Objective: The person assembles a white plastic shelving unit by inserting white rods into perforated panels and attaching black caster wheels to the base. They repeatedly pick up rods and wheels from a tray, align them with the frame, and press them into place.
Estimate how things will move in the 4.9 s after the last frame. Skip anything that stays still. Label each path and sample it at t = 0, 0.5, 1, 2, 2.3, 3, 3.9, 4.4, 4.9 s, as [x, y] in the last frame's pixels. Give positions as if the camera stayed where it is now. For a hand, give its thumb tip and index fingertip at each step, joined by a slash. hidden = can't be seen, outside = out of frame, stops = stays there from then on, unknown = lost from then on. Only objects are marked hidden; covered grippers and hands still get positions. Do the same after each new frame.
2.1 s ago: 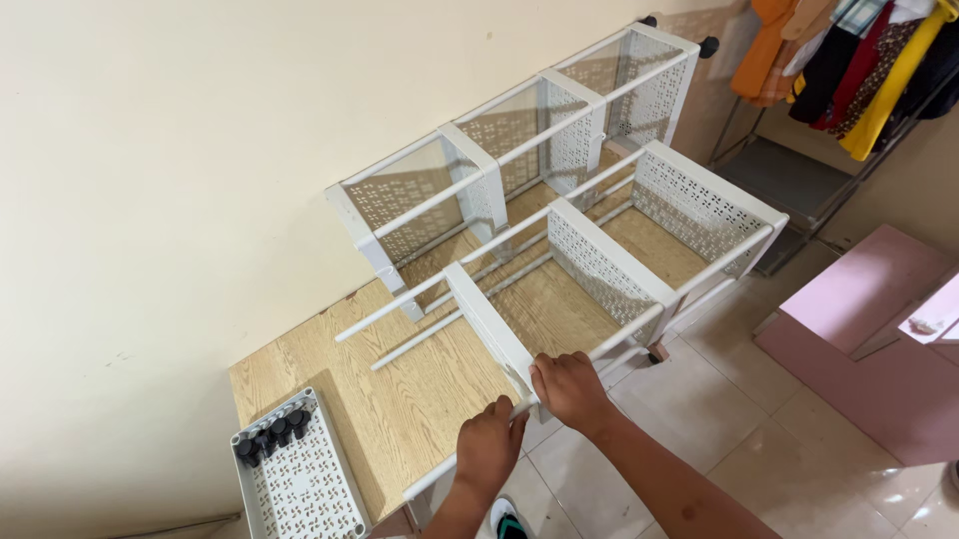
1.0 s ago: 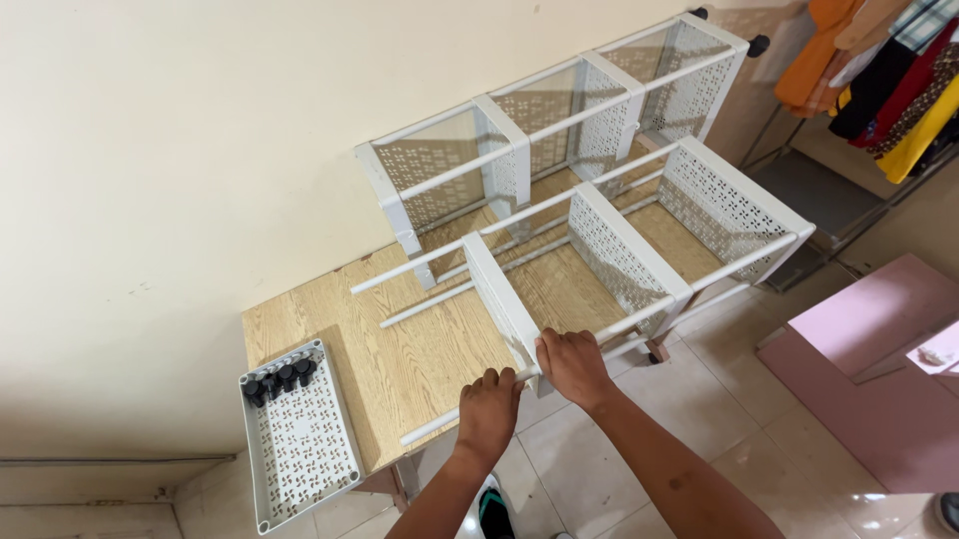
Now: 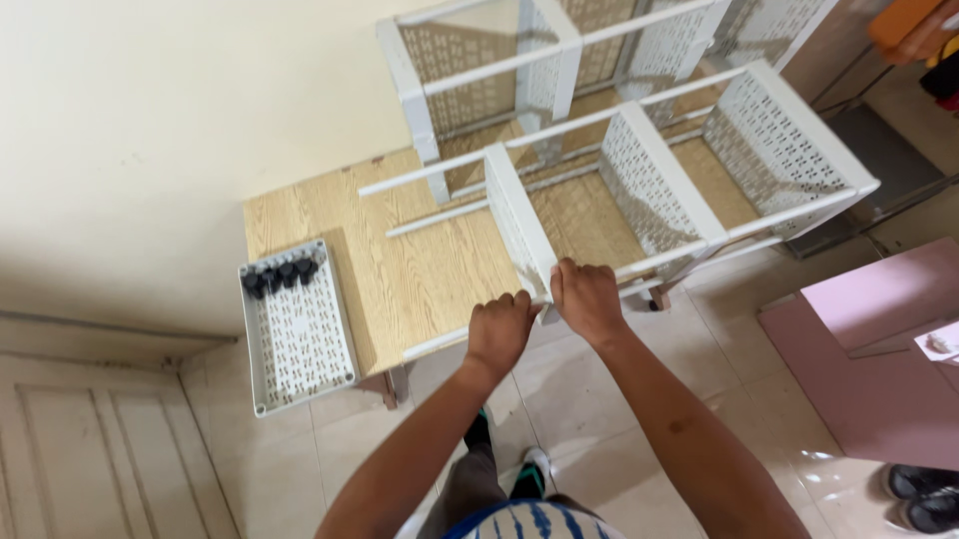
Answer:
white three-tier shelf frame: [652, 187] [648, 187] [646, 177] [596, 192] [581, 193] [563, 178] [558, 180] [525, 181] [532, 165]
white plastic rod: [468, 331] [476, 327] [474, 327] [461, 351] [463, 341] [458, 224] [439, 179] [400, 191] [369, 194]
white plastic rod: hidden hidden hidden hidden hidden hidden [297, 331] [303, 337] [355, 309]
left hand: [538, 308]/[519, 311] [542, 299]/[522, 315] [547, 297]/[526, 310] [325, 372]/[326, 368] [306, 350]/[304, 350] [324, 343]/[311, 349] [282, 375]/[280, 368] [281, 367]/[281, 368] [316, 340]/[316, 327]
right hand: [554, 270]/[562, 276] [556, 265]/[564, 273] [556, 262]/[566, 271] [523, 322]/[560, 295] [521, 306]/[555, 292] [496, 178]/[534, 182] [481, 142]/[517, 157] [437, 145]/[472, 149] [412, 138]/[444, 137]

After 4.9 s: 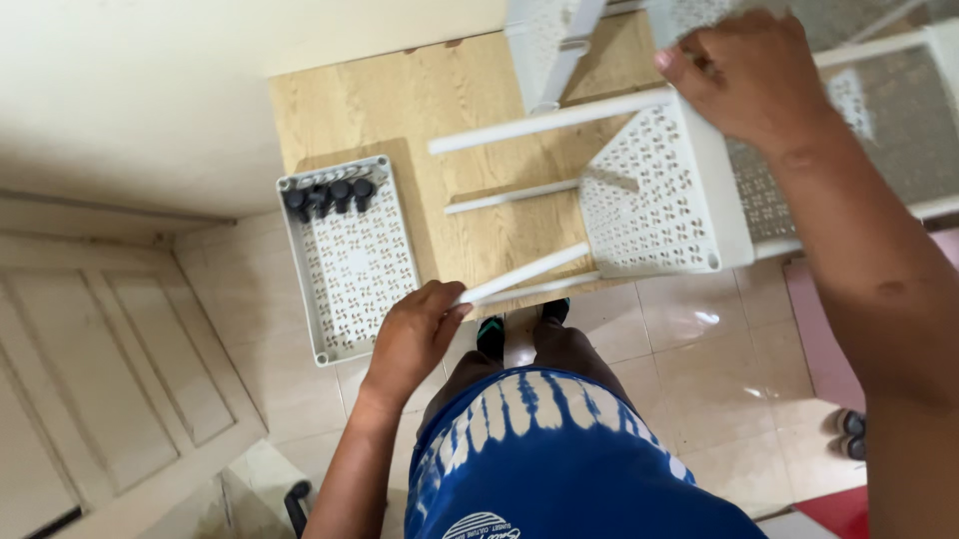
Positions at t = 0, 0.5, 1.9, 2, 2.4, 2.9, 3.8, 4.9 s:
white three-tier shelf frame: [839, 150] [854, 129] [910, 144] [915, 146] [912, 157] [924, 164] [943, 198] [954, 197]
white plastic rod: [547, 121] [522, 129] [532, 119] [535, 115] [538, 109] [549, 120] [586, 134] [593, 131]
white plastic rod: [517, 277] [594, 276] [602, 278] [601, 278] [564, 275] [588, 273] [563, 284] [572, 276]
left hand: [466, 308]/[462, 289] [535, 312]/[546, 273] [570, 289]/[556, 289] [565, 289]/[550, 291] [608, 285]/[580, 280] [628, 276]/[577, 299] [678, 266]/[621, 276] [642, 277]/[622, 260]
right hand: [659, 61]/[681, 64] [713, 228]/[720, 192] [729, 224]/[724, 239] [730, 222]/[726, 237] [730, 224]/[723, 241] [719, 226]/[719, 246] [729, 226]/[726, 247] [733, 226]/[734, 246]

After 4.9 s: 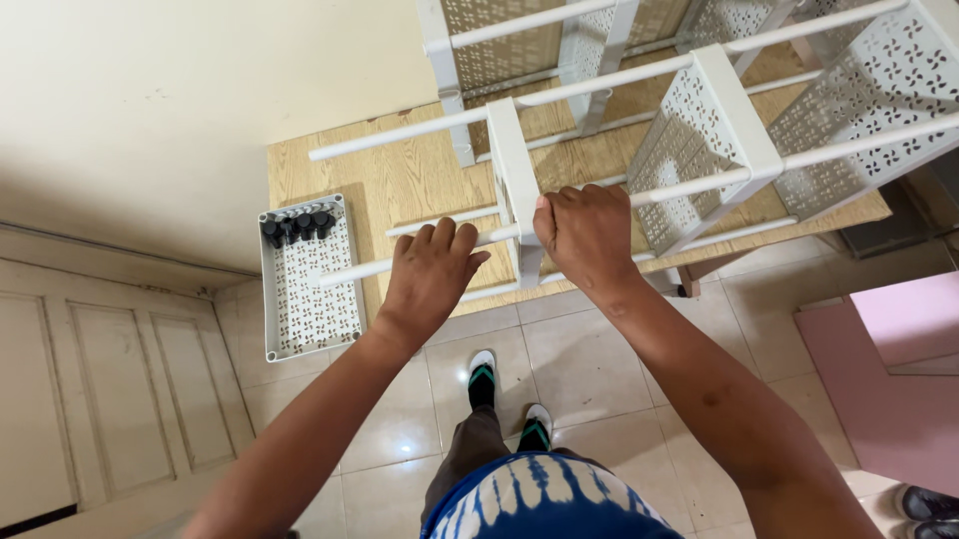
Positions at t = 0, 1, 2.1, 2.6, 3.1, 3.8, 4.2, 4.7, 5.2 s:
white three-tier shelf frame: [704, 150] [705, 155] [699, 151] [705, 150] [718, 145] [690, 160] [673, 176] [685, 188] [699, 184]
white plastic rod: [399, 133] [404, 131] [407, 118] [414, 110] [448, 121] [480, 149] [471, 160] stops
white plastic rod: [420, 256] [420, 260] [426, 246] [426, 242] [444, 247] [472, 271] [458, 279] stops
left hand: [485, 255]/[464, 241] [506, 243]/[484, 242] [531, 268]/[515, 211] [512, 303]/[515, 247] [391, 302]/[386, 284] [321, 214]/[323, 213] [330, 221]/[328, 222] [325, 214]/[328, 216] [318, 199]/[313, 197]
right hand: [540, 200]/[555, 221] [542, 199]/[556, 223] [545, 193]/[554, 206] [530, 211]/[552, 201] [544, 210]/[554, 178] [596, 209]/[569, 199] [586, 221]/[560, 209] [584, 229]/[560, 211] [585, 230]/[561, 212]

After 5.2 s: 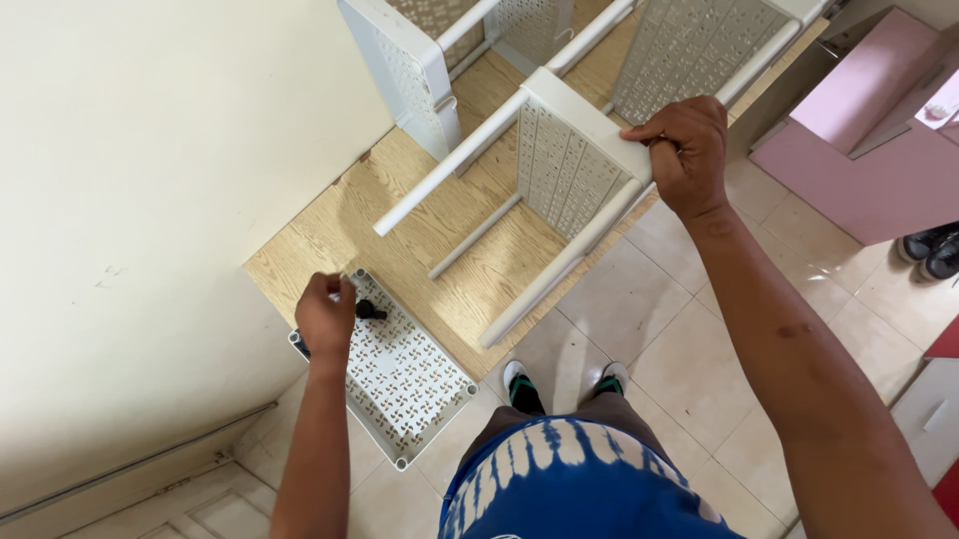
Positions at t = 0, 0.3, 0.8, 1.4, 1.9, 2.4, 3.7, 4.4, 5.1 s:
white three-tier shelf frame: [697, 52] [697, 48] [705, 48] [747, 35] stops
white plastic rod: [451, 163] [453, 167] [440, 171] [408, 159] stops
white plastic rod: [560, 264] [560, 266] [545, 273] hidden hidden hidden hidden [538, 271] [538, 271]
small white plastic connector: [336, 295] [358, 313] [499, 270] [889, 14] outside outside outside outside hidden
left hand: [346, 279]/[339, 281] [362, 313]/[352, 310] [491, 286]/[482, 269] [842, 63]/[817, 67] outside outside outside outside [696, 272]/[679, 266]
right hand: [663, 143]/[632, 140] [661, 146]/[631, 142] [654, 153]/[629, 137] [847, 67]/[854, 23] outside outside outside outside [705, 235]/[699, 218]

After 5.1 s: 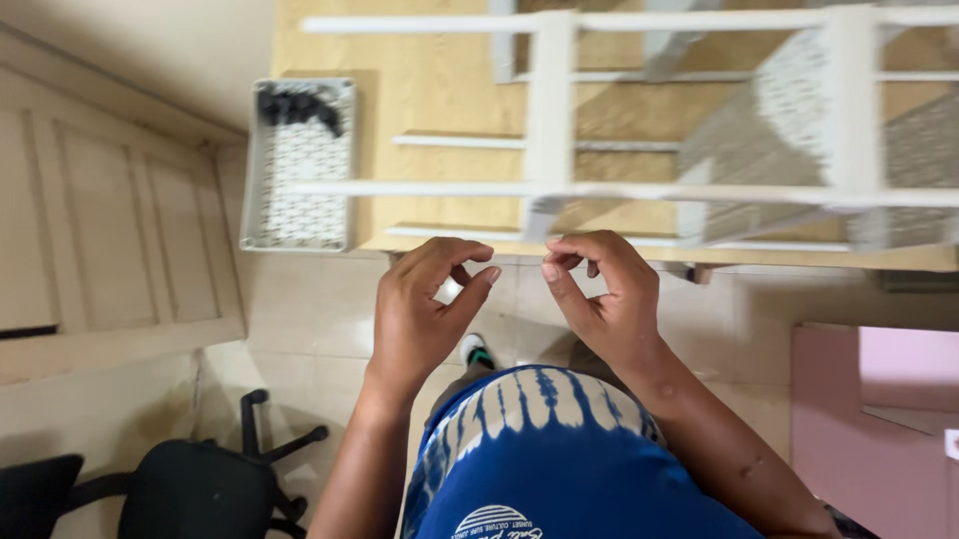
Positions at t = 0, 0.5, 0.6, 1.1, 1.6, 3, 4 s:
small white plastic connector: hidden hidden hidden hidden hidden [236, 29] [348, 175]
left hand: [494, 274]/[484, 254] [258, 251]/[250, 237] [249, 232]/[242, 219] [247, 136]/[244, 132] [303, 69]/[306, 61] [224, 26]/[230, 19] [340, 204]/[371, 161]
right hand: [545, 264]/[555, 246] [310, 258]/[308, 240] [291, 244]/[287, 227] [316, 148]/[318, 138] [319, 64]/[321, 58] [242, 48]/[247, 32] [322, 186]/[336, 184]

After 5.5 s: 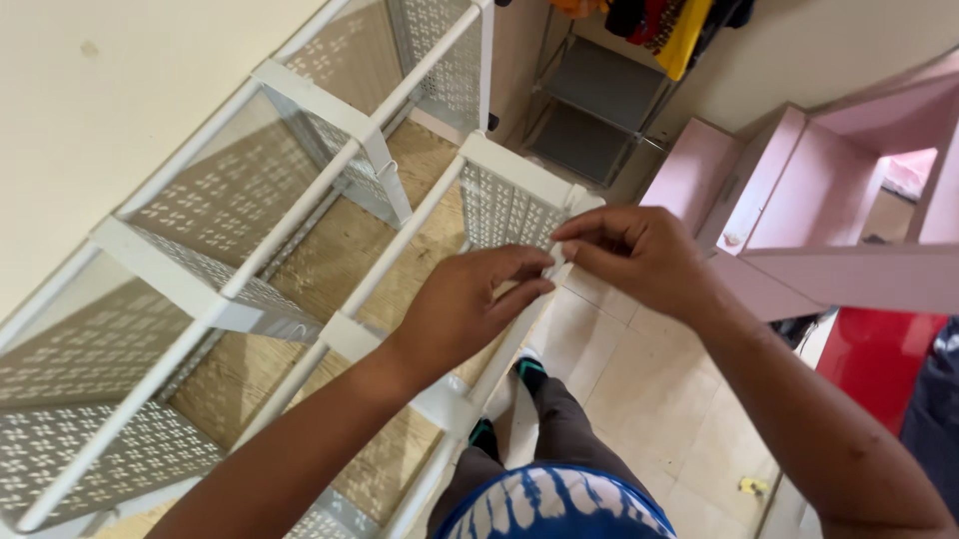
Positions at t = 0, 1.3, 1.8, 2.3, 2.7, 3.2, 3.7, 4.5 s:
small white plastic connector: [557, 255] [561, 177] [564, 180] [566, 185] hidden hidden hidden hidden
left hand: [551, 290]/[550, 263] [562, 185]/[557, 183] [561, 188]/[555, 184] [561, 191]/[554, 193] [554, 204]/[546, 151] [560, 385]/[514, 347] outside outside
right hand: [572, 249]/[563, 240] [564, 174]/[562, 182] [588, 188]/[554, 176] [591, 205]/[555, 183] [593, 196]/[566, 137] [572, 359]/[536, 327] outside outside

